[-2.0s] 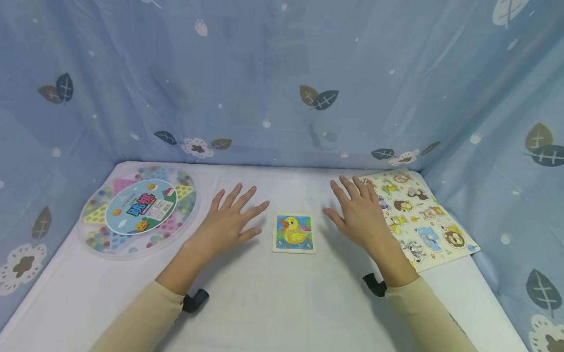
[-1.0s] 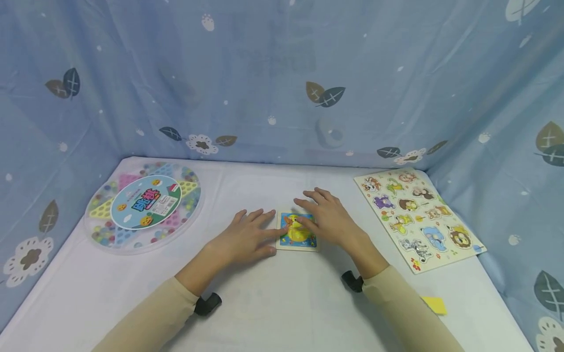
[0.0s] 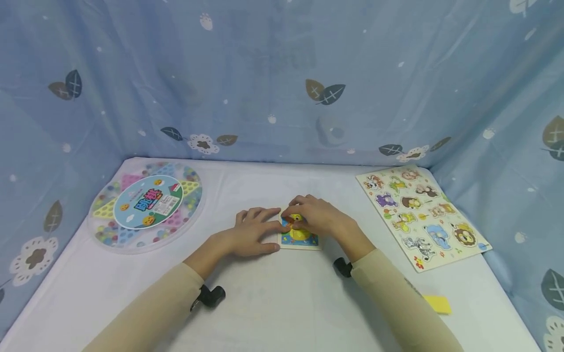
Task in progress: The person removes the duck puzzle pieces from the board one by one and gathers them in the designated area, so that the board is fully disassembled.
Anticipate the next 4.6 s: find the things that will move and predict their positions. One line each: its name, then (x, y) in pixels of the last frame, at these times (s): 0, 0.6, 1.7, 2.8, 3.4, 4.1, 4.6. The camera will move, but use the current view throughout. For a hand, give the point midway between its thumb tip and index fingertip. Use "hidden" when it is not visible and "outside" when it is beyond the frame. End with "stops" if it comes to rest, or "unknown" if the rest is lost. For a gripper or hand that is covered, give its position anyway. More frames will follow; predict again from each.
blue corner puzzle piece with duck beak: (286, 218) (287, 218) (288, 219) (290, 219) (295, 215) (301, 213) (315, 214)
right hand: (289, 224) (289, 225) (290, 226) (292, 222) (297, 215) (302, 210) (316, 214)

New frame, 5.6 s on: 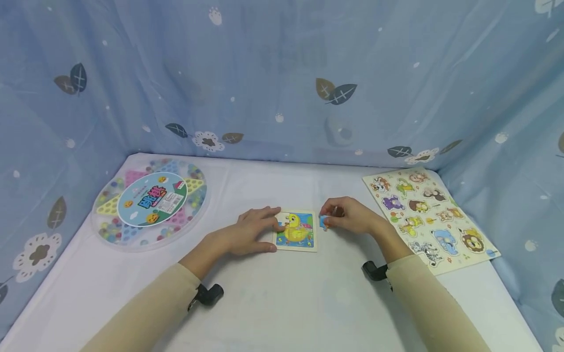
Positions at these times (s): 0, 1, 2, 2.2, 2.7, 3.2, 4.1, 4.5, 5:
yellow duck head puzzle piece: (294, 219) (294, 219) (295, 218) (295, 218) (295, 219) (294, 217) (295, 217) (298, 217) (311, 213)
right hand: (325, 221) (307, 213) (290, 221) (291, 221) (291, 219) (295, 220) (296, 215) (299, 216) (313, 215)

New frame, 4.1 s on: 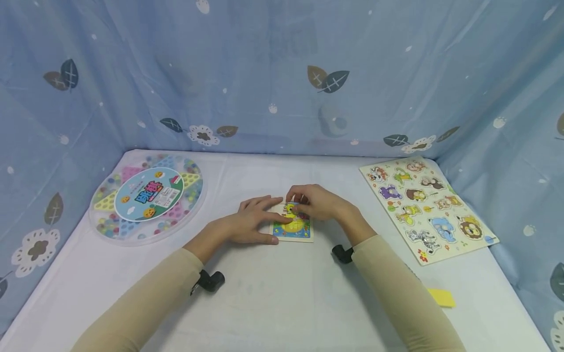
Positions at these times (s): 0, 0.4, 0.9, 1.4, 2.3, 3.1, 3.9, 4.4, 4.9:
yellow duck head puzzle piece: (290, 209) (293, 209) (305, 205) (319, 203) (334, 213) (336, 213) (336, 213) hidden hidden
right hand: (292, 207) (294, 208) (309, 206) (322, 205) (338, 213) (340, 212) (336, 206) (313, 204) (300, 215)

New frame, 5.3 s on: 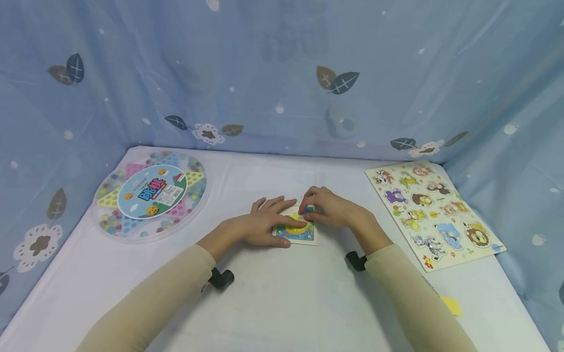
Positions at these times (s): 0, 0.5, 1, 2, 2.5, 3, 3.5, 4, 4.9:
blue corner puzzle piece with pink tab: (308, 212) (308, 212) (310, 213) (318, 211) (328, 213) (348, 213) (359, 217) stops
right hand: (305, 219) (306, 216) (309, 216) (320, 208) (331, 211) (350, 212) (362, 215) stops

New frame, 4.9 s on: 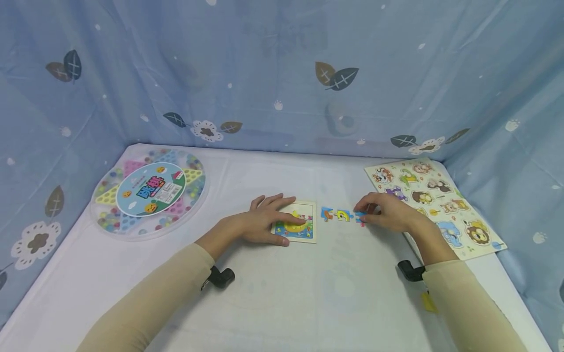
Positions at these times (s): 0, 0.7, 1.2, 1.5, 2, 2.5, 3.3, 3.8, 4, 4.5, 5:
blue, green and yellow edge puzzle piece: hidden hidden (282, 221) (282, 221) (283, 220) (282, 220) (282, 219) (281, 217) (281, 215) (289, 211) (305, 213)
left hand: (298, 234) (284, 239) (278, 246) stops
right hand: (362, 217) (330, 207) (306, 209) (292, 212) (284, 216) (282, 220) (283, 216) (282, 215) (281, 214) (290, 211) (308, 213)

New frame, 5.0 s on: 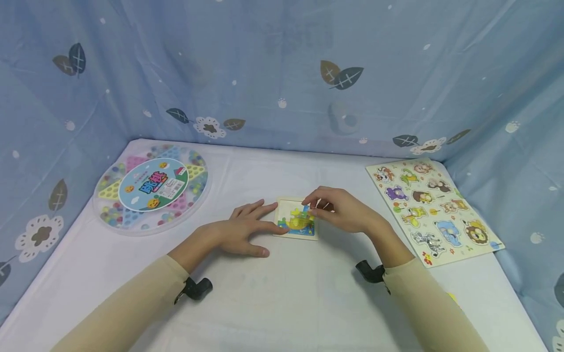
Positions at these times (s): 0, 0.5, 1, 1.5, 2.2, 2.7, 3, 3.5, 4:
blue, green and yellow edge puzzle piece: (308, 210) (320, 217) (327, 226) stops
right hand: (310, 211) (323, 217) (330, 224) (331, 227) (329, 226) (323, 217) (308, 213) (298, 214) (299, 214)

